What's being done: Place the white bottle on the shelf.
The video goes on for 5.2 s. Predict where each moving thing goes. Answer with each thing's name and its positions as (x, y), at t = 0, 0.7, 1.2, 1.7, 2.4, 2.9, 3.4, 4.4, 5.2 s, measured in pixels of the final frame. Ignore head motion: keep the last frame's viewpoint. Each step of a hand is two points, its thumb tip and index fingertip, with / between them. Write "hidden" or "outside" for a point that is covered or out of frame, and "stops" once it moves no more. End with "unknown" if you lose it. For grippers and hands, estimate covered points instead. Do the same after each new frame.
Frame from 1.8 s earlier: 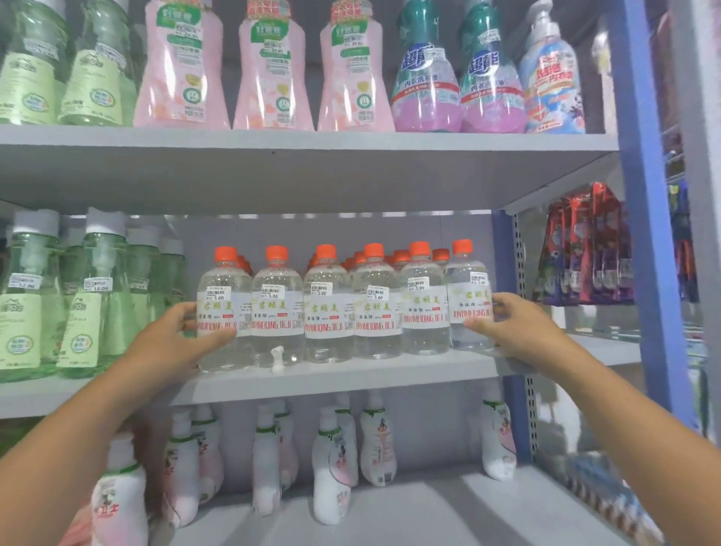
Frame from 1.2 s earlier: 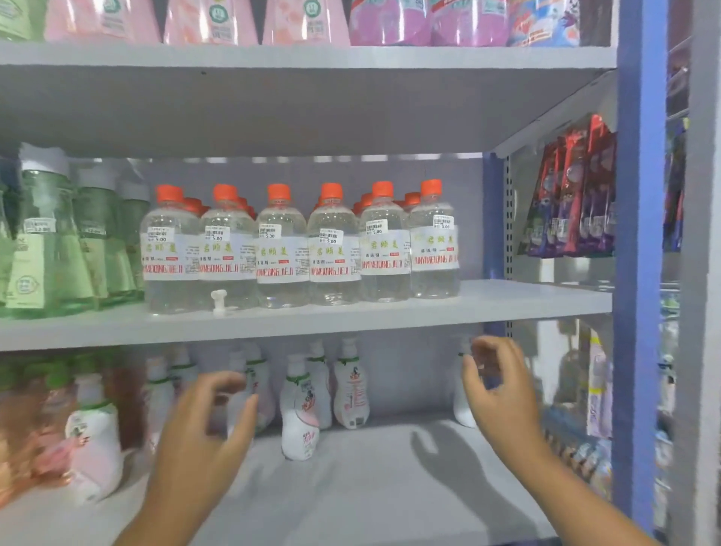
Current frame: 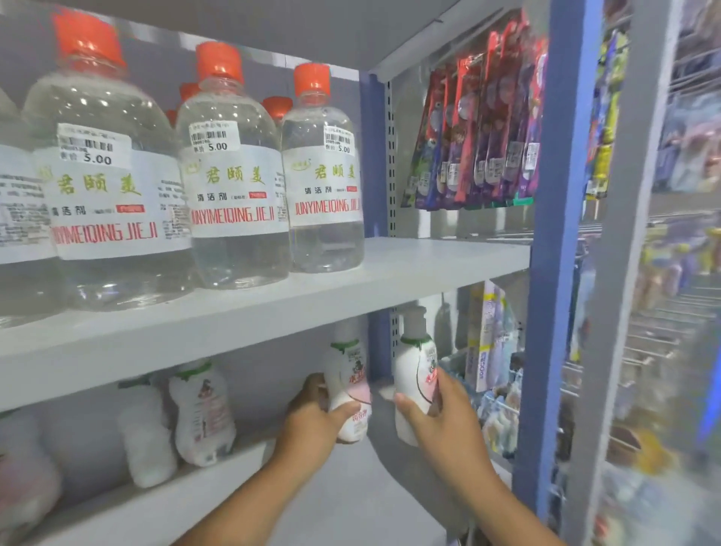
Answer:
white pump bottle with green collar: (348, 388) (375, 381) (373, 380) (375, 370) stops
white pump bottle with green collar: (416, 383) (413, 391) (412, 391) (415, 394) (415, 394) (415, 394) (415, 394) (415, 394) (402, 395)
white pump bottle with green collar: (145, 433) (145, 433) (145, 433) (145, 433) (141, 434) (262, 423) (296, 413) (334, 397) (331, 387)
white pump bottle with green collar: (203, 414) (203, 414) (203, 414) (203, 414) (212, 419) (317, 438) (354, 423) (368, 419) (360, 421)
left hand: (357, 406)/(335, 387) (372, 402)/(375, 385) (375, 405)/(376, 385) (219, 469)/(216, 457) (165, 425)/(148, 421) (275, 428)/(266, 409) (288, 434)/(288, 410) (336, 419)/(327, 400) (363, 444)/(342, 419)
right hand: (398, 396)/(408, 376) (394, 432)/(418, 389) (392, 428)/(428, 388) (346, 455)/(353, 441) (194, 436)/(213, 414) (305, 447)/(312, 406) (329, 460)/(362, 413) (365, 439)/(388, 408) (398, 413)/(402, 387)

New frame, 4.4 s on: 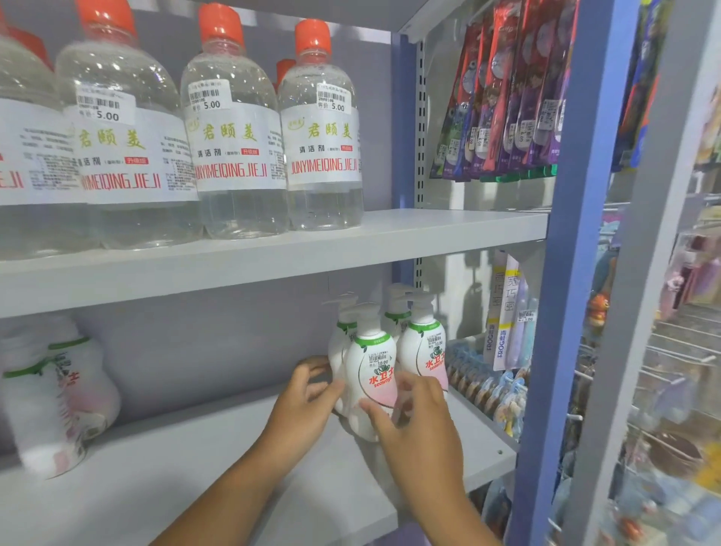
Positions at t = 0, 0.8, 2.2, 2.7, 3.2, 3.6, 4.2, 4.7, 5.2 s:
white pump bottle with green collar: (39, 414) (39, 414) (39, 414) outside outside (39, 429) (259, 400) (277, 374) (280, 370)
white pump bottle with green collar: (85, 385) (85, 385) (85, 385) (75, 374) (93, 385) (193, 431) (310, 405) (307, 395) (307, 390)
left hand: (342, 378)/(336, 360) (366, 403)/(349, 379) outside (8, 430)/(1, 432) outside (44, 456)/(35, 422) (260, 419)/(258, 390) (288, 403)/(287, 382) (290, 400)/(295, 378)
right hand: (365, 397)/(392, 373) (404, 380)/(412, 357) (119, 461)/(138, 431) (32, 433)/(24, 426) (37, 401)/(90, 390) (157, 449)/(181, 419) (283, 434)/(330, 386) (283, 421)/(330, 384) (284, 412)/(335, 385)

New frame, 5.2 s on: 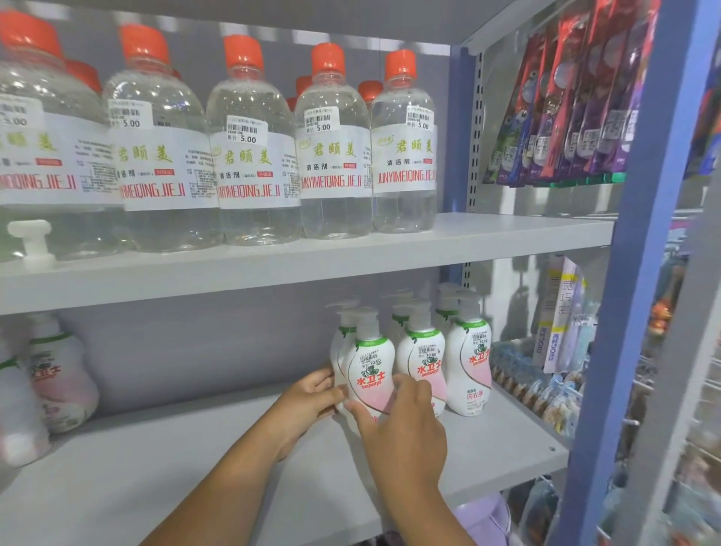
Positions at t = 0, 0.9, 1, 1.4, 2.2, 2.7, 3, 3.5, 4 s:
white pump bottle with green collar: (16, 408) (16, 408) (16, 408) (16, 408) (16, 408) (16, 408) (16, 408) (16, 408) (33, 414)
left hand: (351, 386)/(353, 367) (372, 409)/(359, 387) (372, 408)/(360, 387) (365, 407)/(349, 385) (389, 408)/(359, 384) (384, 407)/(353, 382) (226, 440)/(177, 425) outside outside
right hand: (349, 396)/(392, 376) (454, 374)/(464, 351) (454, 374)/(462, 353) (451, 370)/(459, 350) (435, 392)/(461, 345) (460, 373)/(474, 349) (358, 417)/(370, 380) outside/(27, 447) outside/(19, 424)

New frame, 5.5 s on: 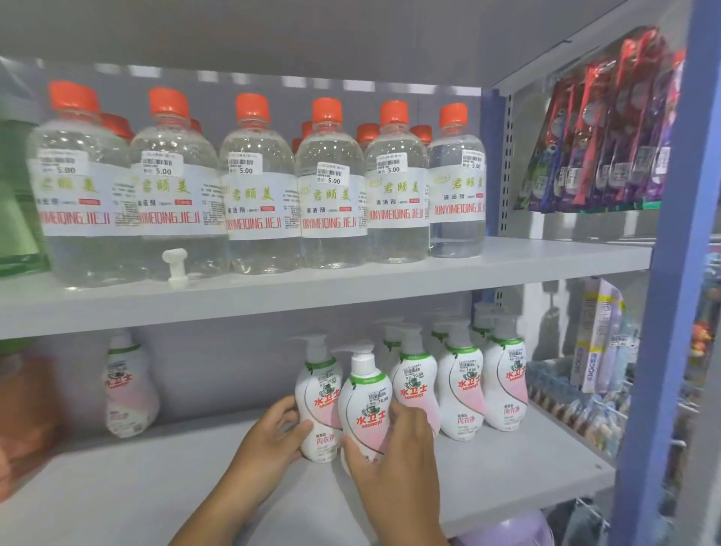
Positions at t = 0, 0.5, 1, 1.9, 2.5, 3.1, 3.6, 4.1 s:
white pump bottle with green collar: (320, 408) (339, 385) (345, 374) (345, 374) (345, 374) (345, 374) hidden hidden
white pump bottle with green collar: (131, 388) (131, 388) (131, 388) (277, 431) (308, 423) (307, 418) stops
left hand: (306, 426)/(312, 405) (337, 406)/(337, 390) (200, 387)/(190, 379) (304, 457)/(278, 434) (370, 443)/(299, 429) (337, 442)/(312, 423) (322, 436)/(300, 414) (325, 431)/(300, 415)
right hand: (340, 439)/(381, 401) (345, 441)/(382, 409) (353, 433)/(392, 398) (490, 398)/(500, 380) (482, 407)/(511, 367) (493, 405)/(501, 379) stops

